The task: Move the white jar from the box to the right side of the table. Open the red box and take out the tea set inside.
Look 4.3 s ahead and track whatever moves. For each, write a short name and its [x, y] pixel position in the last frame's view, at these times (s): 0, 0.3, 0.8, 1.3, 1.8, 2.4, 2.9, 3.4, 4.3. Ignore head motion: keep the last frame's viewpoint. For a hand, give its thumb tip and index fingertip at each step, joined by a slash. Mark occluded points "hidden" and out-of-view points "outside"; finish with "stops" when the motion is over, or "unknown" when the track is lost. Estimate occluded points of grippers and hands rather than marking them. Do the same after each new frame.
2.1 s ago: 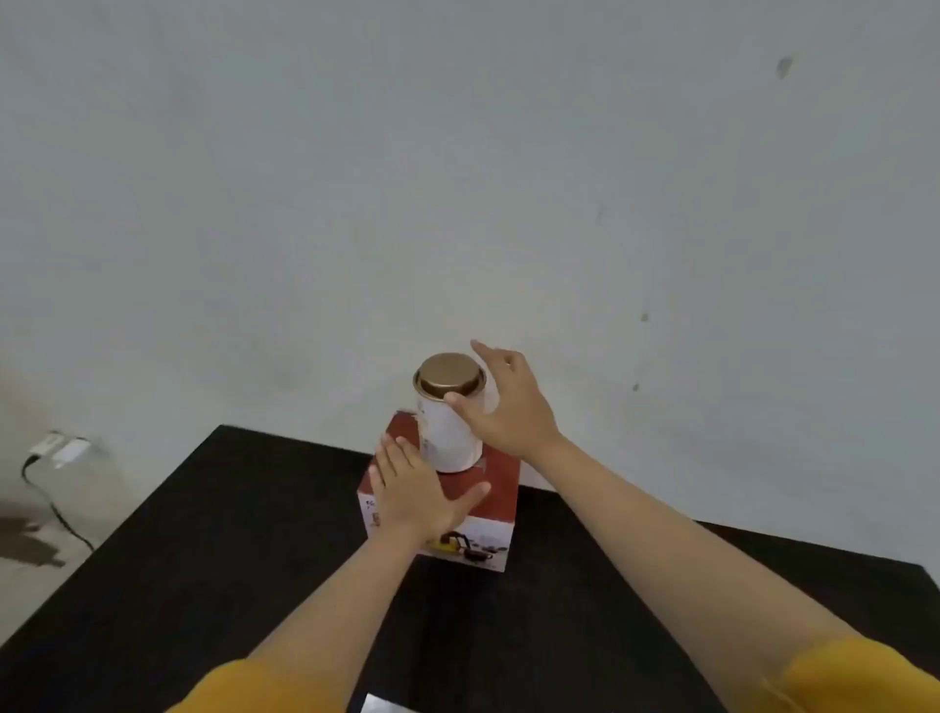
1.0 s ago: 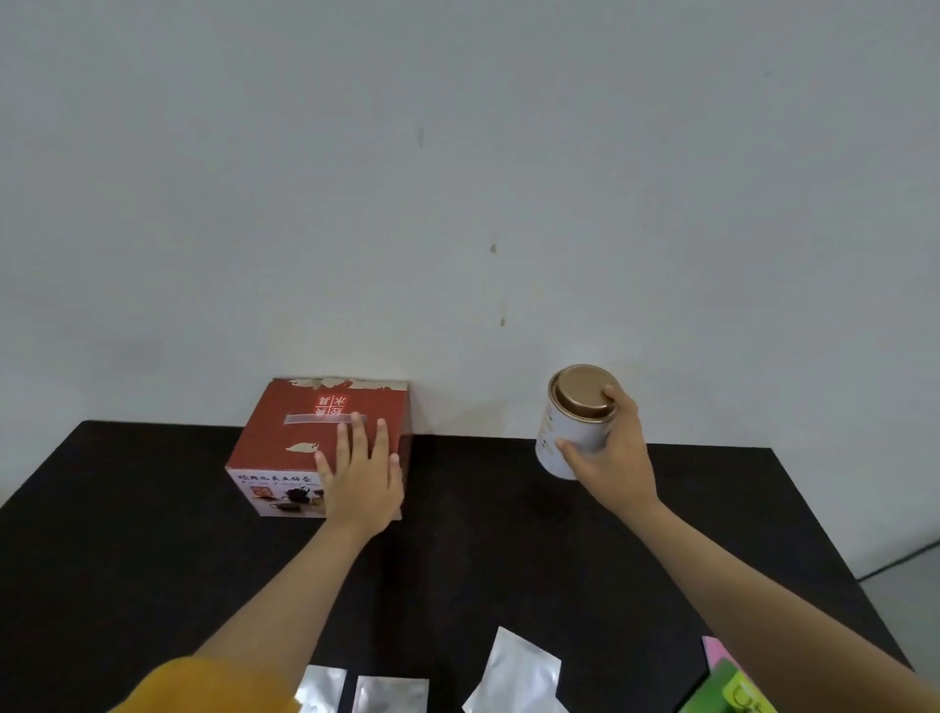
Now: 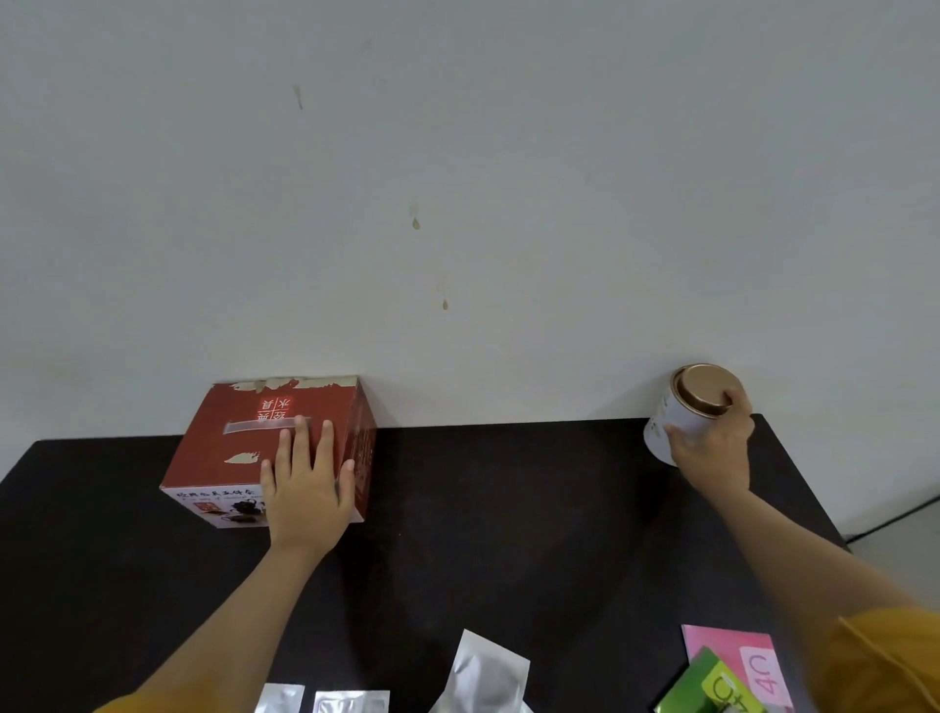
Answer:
red cardboard box: [272, 450] [272, 450] [272, 450] [272, 450] [272, 450] [273, 452] [280, 455] [271, 480] [257, 505]
left hand: [349, 463]/[326, 435] [350, 460]/[326, 432] [361, 461]/[330, 422] [240, 476]/[227, 431] [238, 484]/[225, 433] [251, 470]/[191, 434] [237, 475]/[208, 431] [244, 498]/[203, 493] [200, 551]/[123, 502]
right hand: [664, 429]/[724, 390] [667, 437]/[733, 391] [542, 436]/[582, 399] [279, 497]/[287, 464] [284, 504]/[294, 473] [296, 458]/[338, 434] [314, 423]/[349, 408] [281, 481]/[346, 425] [269, 480]/[318, 411]

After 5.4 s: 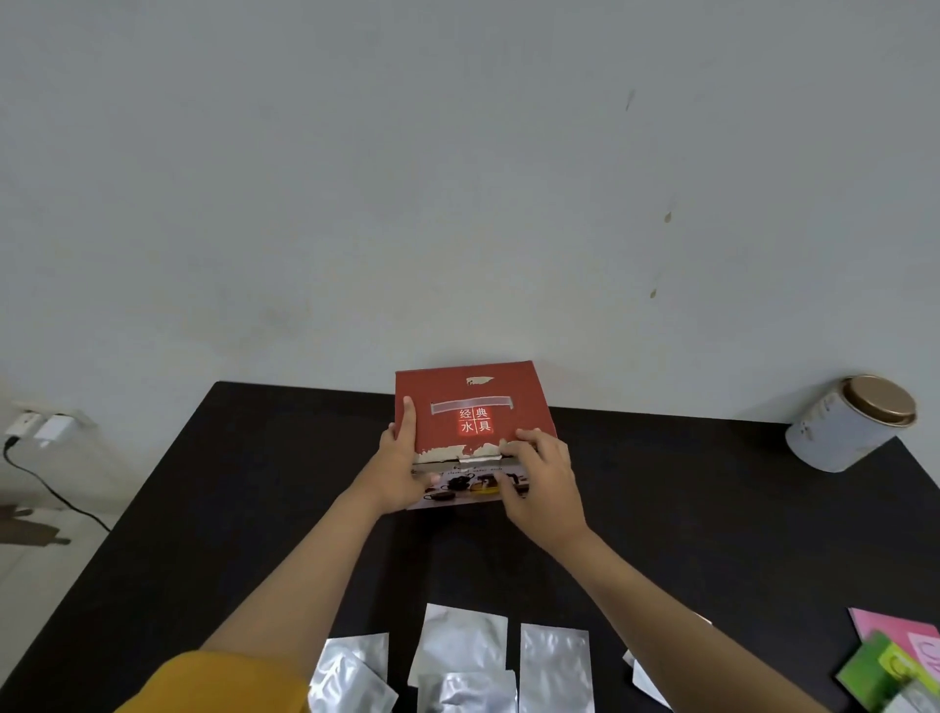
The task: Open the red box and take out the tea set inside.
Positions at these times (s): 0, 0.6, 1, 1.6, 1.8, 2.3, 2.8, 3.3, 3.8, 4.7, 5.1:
red cardboard box: [472, 432] [472, 433] [472, 433] [467, 502] [465, 523] [466, 494] [467, 499] [463, 501] stops
left hand: [439, 477]/[402, 392] [471, 459]/[402, 391] [469, 467]/[393, 432] [453, 546]/[399, 496] [418, 471]/[395, 438] [438, 431]/[398, 392] [396, 441]/[395, 396] [398, 439]/[395, 394] [409, 432]/[400, 395] [381, 436]/[400, 397] [399, 477]/[373, 452]
right hand: [497, 477]/[502, 448] [502, 490]/[499, 463] [507, 452]/[535, 415] [515, 536]/[547, 492] [524, 470]/[553, 427] [487, 433]/[518, 391] [423, 510]/[443, 450] [501, 443]/[488, 404] [630, 454]/[648, 435] [514, 460]/[543, 426] [509, 471]/[528, 441]

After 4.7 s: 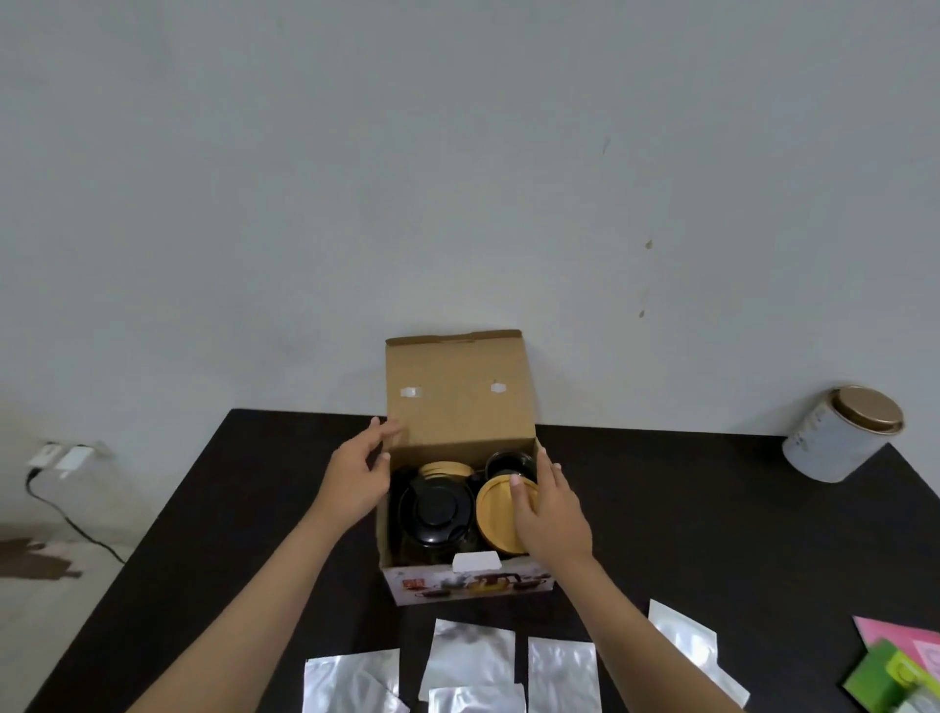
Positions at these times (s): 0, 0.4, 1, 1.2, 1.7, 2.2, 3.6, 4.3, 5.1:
red cardboard box: [464, 516] [465, 517] [454, 503] stops
stack of round bamboo coasters: [507, 513] [507, 513] [507, 513] [479, 489] [478, 483] [618, 470] [741, 446] [745, 453] [745, 453]
glass cup with black handle: [510, 468] [510, 468] [510, 468] [510, 468] [510, 468] [510, 468] [510, 468] [510, 468] [489, 462]
left hand: [388, 454]/[406, 417] [406, 494]/[381, 471] [431, 479]/[370, 444] [427, 476]/[371, 441] [433, 479]/[376, 444] [507, 510]/[411, 455] [538, 504]/[462, 480] [550, 502]/[465, 472] [488, 522]/[388, 470]
right hand: [515, 475]/[542, 442] [510, 484]/[528, 457] [452, 515]/[498, 447] [454, 527]/[495, 448] [466, 521]/[497, 457] [584, 489]/[638, 449] [708, 460]/[759, 446] [705, 505]/[761, 494] [474, 477]/[501, 430]

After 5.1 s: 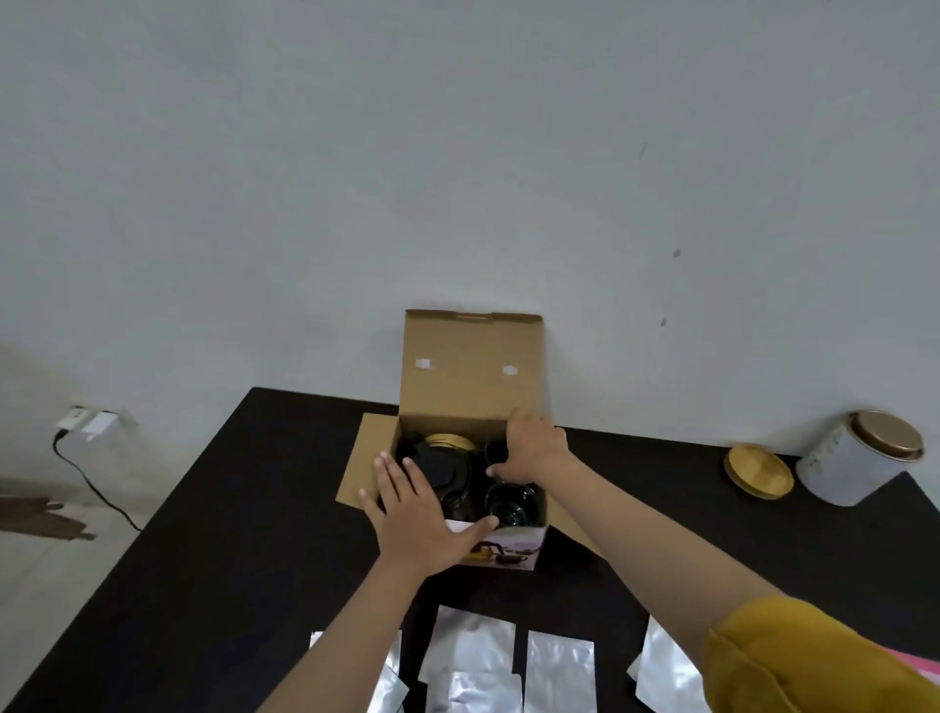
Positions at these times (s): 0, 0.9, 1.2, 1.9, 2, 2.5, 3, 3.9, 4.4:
glass cup with black handle: [502, 456] [743, 496] [814, 513] [823, 503] stops
glass cup with black handle: [514, 504] [514, 504] [514, 504] [514, 504] [514, 504] [514, 504] [510, 490] [844, 561] [839, 557]
left hand: [500, 513]/[404, 455] [546, 510]/[437, 459] [553, 514]/[439, 461] [557, 517]/[443, 462] [560, 515]/[444, 462] [558, 523]/[438, 466] [556, 522]/[436, 465] [557, 526]/[444, 468] [554, 525]/[445, 465]
right hand: [487, 469]/[516, 426] [725, 510]/[759, 501] [802, 531]/[843, 514] [745, 505]/[780, 472] [690, 494]/[707, 460] [490, 506]/[526, 485] [487, 498]/[520, 476] [821, 572]/[879, 569] [702, 523]/[751, 488]

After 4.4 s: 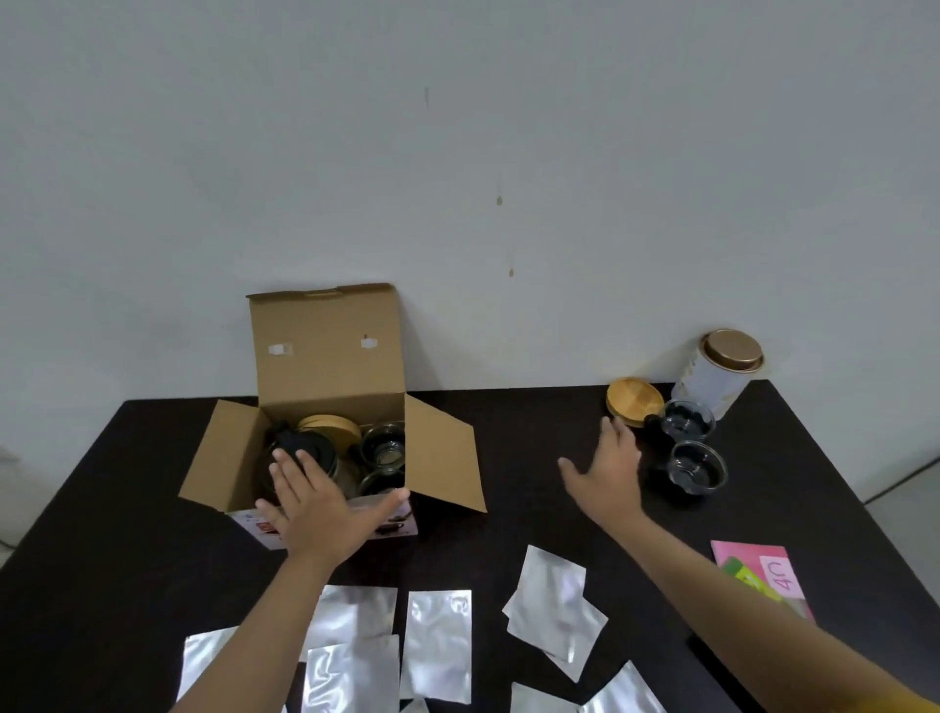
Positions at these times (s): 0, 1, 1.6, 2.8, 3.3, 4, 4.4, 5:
glass cup with black handle: [385, 447] hidden [373, 394] [781, 479] [745, 438] [753, 439] stops
right hand: [562, 461]/[606, 421] [367, 457]/[379, 422] [355, 425]/[389, 368] [773, 494]/[788, 464] [726, 452]/[748, 439] [524, 440]/[533, 407] [352, 468]/[364, 459] [362, 487]/[373, 477]

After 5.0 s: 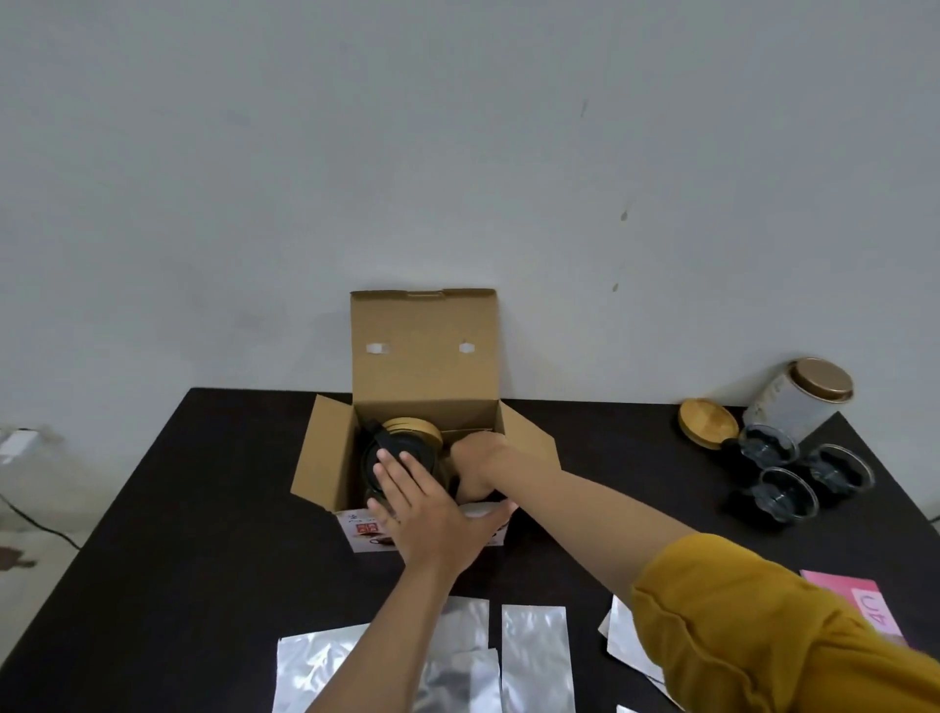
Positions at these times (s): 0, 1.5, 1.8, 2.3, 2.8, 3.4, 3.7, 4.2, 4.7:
stack of round bamboo coasters: [413, 432] [413, 432] [413, 432] [413, 432] [413, 432] [400, 425] [397, 414] [602, 422] [617, 456]
glass cup with black handle: [470, 492] [853, 519] [851, 516] [862, 523] stops
left hand: [517, 500]/[398, 454] [524, 502]/[407, 458] [523, 503]/[408, 457] [524, 501]/[411, 450] [424, 490]/[401, 463] [418, 489]/[400, 459] [418, 487]/[399, 459] [421, 484]/[396, 459] [449, 468]/[400, 467]
right hand: [461, 495]/[474, 486] [841, 527]/[871, 532] [830, 518]/[878, 512] [705, 458]/[715, 439] [432, 424]/[445, 430] [377, 415]/[415, 435] [392, 398]/[434, 407] [602, 410]/[635, 431] [595, 476]/[644, 452]

